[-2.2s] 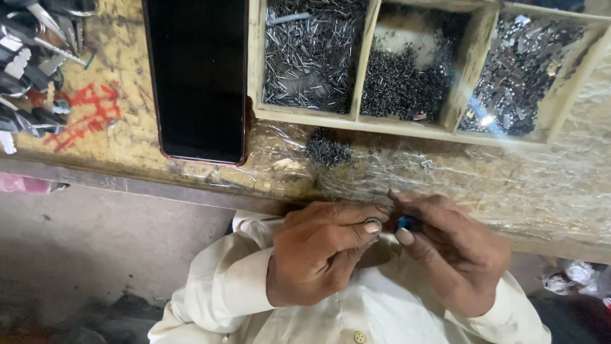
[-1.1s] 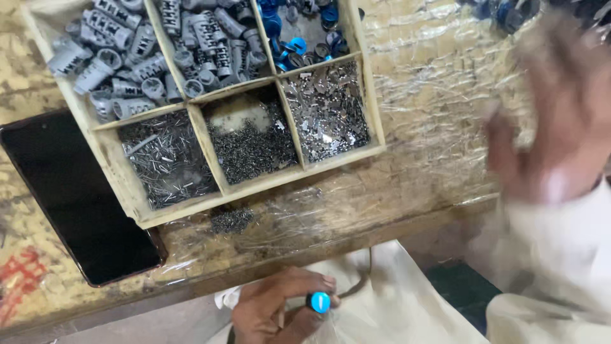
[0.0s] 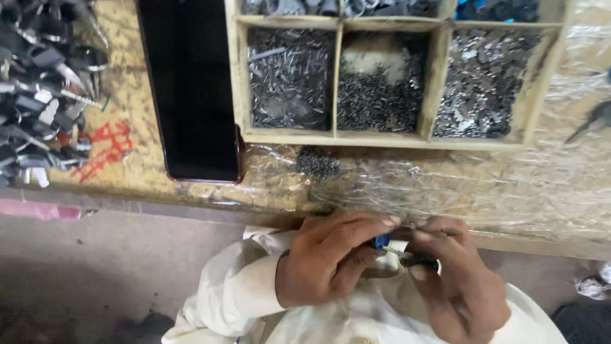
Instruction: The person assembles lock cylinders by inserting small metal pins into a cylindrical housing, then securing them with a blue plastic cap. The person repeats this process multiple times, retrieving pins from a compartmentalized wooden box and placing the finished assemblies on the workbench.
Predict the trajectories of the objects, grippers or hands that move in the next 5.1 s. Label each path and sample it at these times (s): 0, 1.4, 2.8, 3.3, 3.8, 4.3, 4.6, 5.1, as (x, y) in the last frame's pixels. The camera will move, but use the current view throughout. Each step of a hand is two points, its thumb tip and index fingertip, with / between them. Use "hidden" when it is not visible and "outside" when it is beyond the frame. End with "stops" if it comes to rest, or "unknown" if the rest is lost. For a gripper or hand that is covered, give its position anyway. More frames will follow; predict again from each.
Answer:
grey lock cylinder: (372, 244) (492, 170) stops
blue plastic cap: (382, 242) (508, 165) stops
black-headed keys on a ring: (416, 259) (532, 156) stops
small metal plate: hidden hidden hidden (389, 245) (365, 232) (341, 219) stops
left hand: (382, 249)/(389, 221) (369, 270)/(367, 248) (346, 246)/(350, 242) (373, 246)/(375, 244) (341, 236)/(339, 226) (340, 228)/(334, 216) (343, 231)/(340, 216) (341, 226)/(340, 214)
right hand: (425, 276)/(440, 244) (380, 241)/(383, 225) (408, 246)/(409, 242) (406, 245)/(404, 238) (399, 152)/(402, 118) (314, 110)/(306, 91) (339, 114)/(314, 91) (333, 103)/(319, 95)

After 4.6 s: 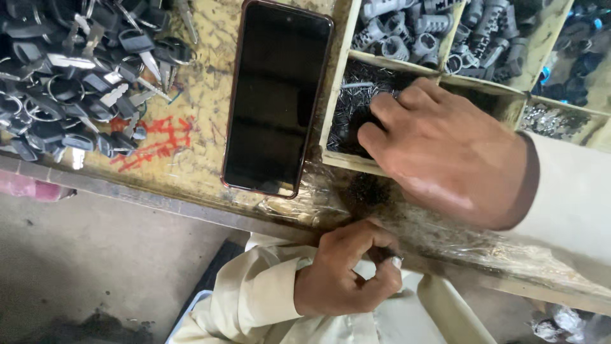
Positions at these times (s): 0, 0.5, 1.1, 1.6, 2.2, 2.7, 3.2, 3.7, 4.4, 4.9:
grey lock cylinder: hidden hidden hidden hidden hidden hidden (430, 264) (429, 292) (425, 297) (409, 327)
small metal plate: (397, 258) (399, 257) (422, 273) (432, 284) (441, 280) (438, 283) (435, 285) (432, 288) hidden hidden
left hand: (392, 268)/(392, 253) (394, 264)/(394, 252) (413, 273)/(412, 269) (427, 285)/(424, 283) (426, 287)/(428, 278) (417, 279)/(420, 273) (412, 295)/(410, 287) (423, 293)/(419, 288) (421, 307)/(419, 286) (405, 323)/(412, 316)
right hand: (405, 158)/(389, 133) (407, 148)/(404, 141) (431, 286)/(440, 283) (435, 294)/(449, 290) (435, 298)/(440, 288) (543, 165)/(534, 146) (431, 261)/(433, 241) (435, 298)/(444, 276) (435, 303)/(444, 289) outside

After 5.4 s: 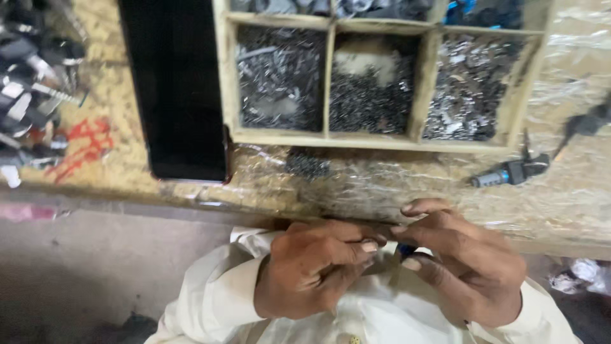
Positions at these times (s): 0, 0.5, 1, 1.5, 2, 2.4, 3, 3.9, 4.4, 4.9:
grey lock cylinder: (489, 180) (489, 180) (489, 180) (449, 164) (483, 171) (441, 172) (470, 238) hidden hidden hidden
blue plastic cap: (505, 176) (505, 176) (505, 176) (459, 167) (492, 180) (446, 188) (453, 239) hidden hidden hidden
black-headed keys on a ring: (528, 167) (528, 167) (528, 167) (474, 182) (505, 205) (457, 226) (417, 241) hidden hidden hidden
grey lock cylinder: (368, 245) (374, 270) (379, 293) (381, 277) (360, 255) (358, 239) (376, 245) hidden hidden hidden
blue plastic cap: (406, 251) (387, 251) (402, 302) (399, 282) (373, 259) (367, 239) (383, 241) hidden hidden hidden
left hand: (368, 263)/(361, 256) (351, 238)/(354, 230) (386, 315)/(400, 277) (386, 293)/(391, 271) (373, 272)/(377, 249) (366, 248)/(368, 223) (372, 268)/(368, 230) (370, 302)/(371, 221) (380, 305)/(375, 278) (331, 264)/(336, 259)
right hand: (421, 262)/(419, 239) (407, 257)/(412, 236) (394, 334)/(407, 314) (478, 205)/(503, 218) (502, 223)/(526, 199) (437, 258)/(457, 235) (385, 280)/(410, 247) (475, 142)/(474, 125) (373, 267)/(388, 265) (396, 212)/(391, 189)

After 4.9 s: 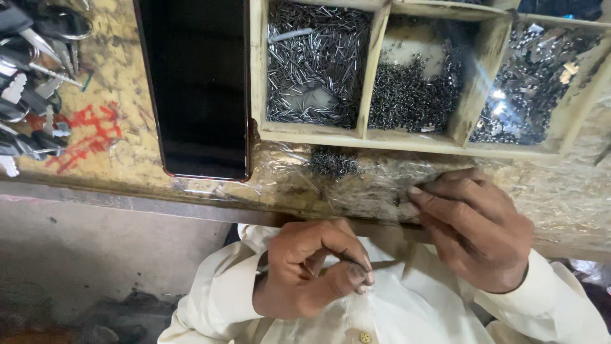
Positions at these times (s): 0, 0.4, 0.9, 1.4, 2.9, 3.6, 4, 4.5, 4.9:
small metal plate: hidden hidden hidden hidden (411, 267) (379, 226) (370, 224) (397, 241) (409, 248)
left hand: (359, 271)/(362, 263) (377, 286)/(379, 253) (340, 248)/(352, 250) (353, 272)/(355, 267) (400, 268)/(399, 266) (372, 235)/(370, 218) (363, 234)/(365, 218) (392, 243)/(393, 239) (400, 252)/(398, 249)
right hand: (422, 213)/(421, 191) (418, 231)/(421, 217) (420, 219)/(423, 203) (410, 205)/(413, 190) (428, 265)/(430, 256) (385, 121)/(355, 103) (370, 129)/(360, 116) (415, 238)/(422, 241) (413, 253)/(433, 252)

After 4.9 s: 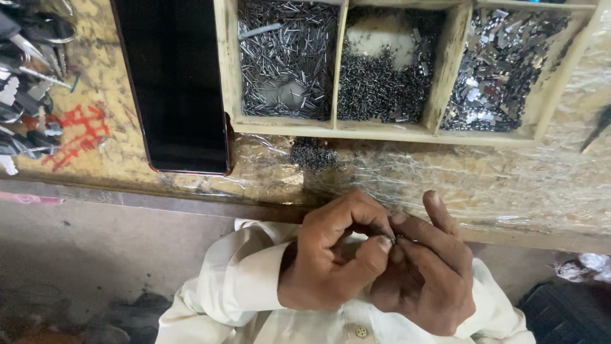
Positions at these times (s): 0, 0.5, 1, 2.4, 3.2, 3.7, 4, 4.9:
grey lock cylinder: hidden hidden hidden (393, 251) (410, 252) (402, 253) (393, 240) (388, 246)
small metal plate: (392, 241) (394, 242) (381, 233) (378, 252) hidden hidden hidden hidden
left hand: (380, 244)/(380, 241) (382, 247)/(379, 239) (371, 238)/(373, 234) (372, 256)/(370, 254) (392, 280)/(396, 253) (385, 261)/(391, 247) (381, 256)/(390, 239) (372, 254)/(394, 243)
right hand: (398, 246)/(418, 245) (384, 266)/(396, 249) (377, 223)/(389, 206) (397, 254)/(412, 242) (416, 243)/(421, 237) (410, 266)/(405, 235) (411, 259)/(420, 245) (390, 245)/(398, 232)

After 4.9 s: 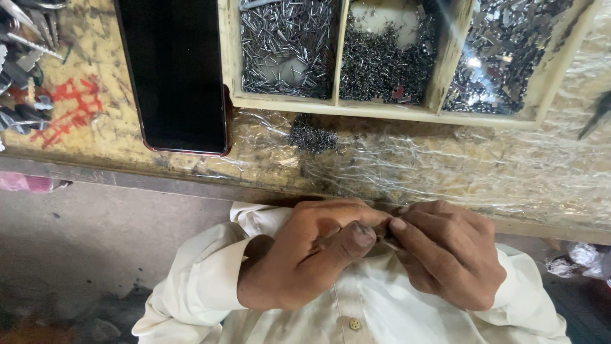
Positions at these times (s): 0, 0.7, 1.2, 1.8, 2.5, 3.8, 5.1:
grey lock cylinder: (387, 230) (395, 233) (394, 235) (392, 240) (398, 252) (392, 245) (381, 255)
left hand: (372, 234)/(392, 228) (371, 245)/(386, 228) (374, 239)/(395, 230) (390, 246)/(400, 235) (388, 252)/(390, 243) (361, 246)/(365, 242) (362, 257)/(350, 250)
right hand: (388, 232)/(397, 217) (389, 240)/(406, 216) (393, 240)/(403, 219) (400, 254)/(400, 230) (403, 260)/(398, 231) (390, 253)/(401, 235) (396, 266)/(385, 232)

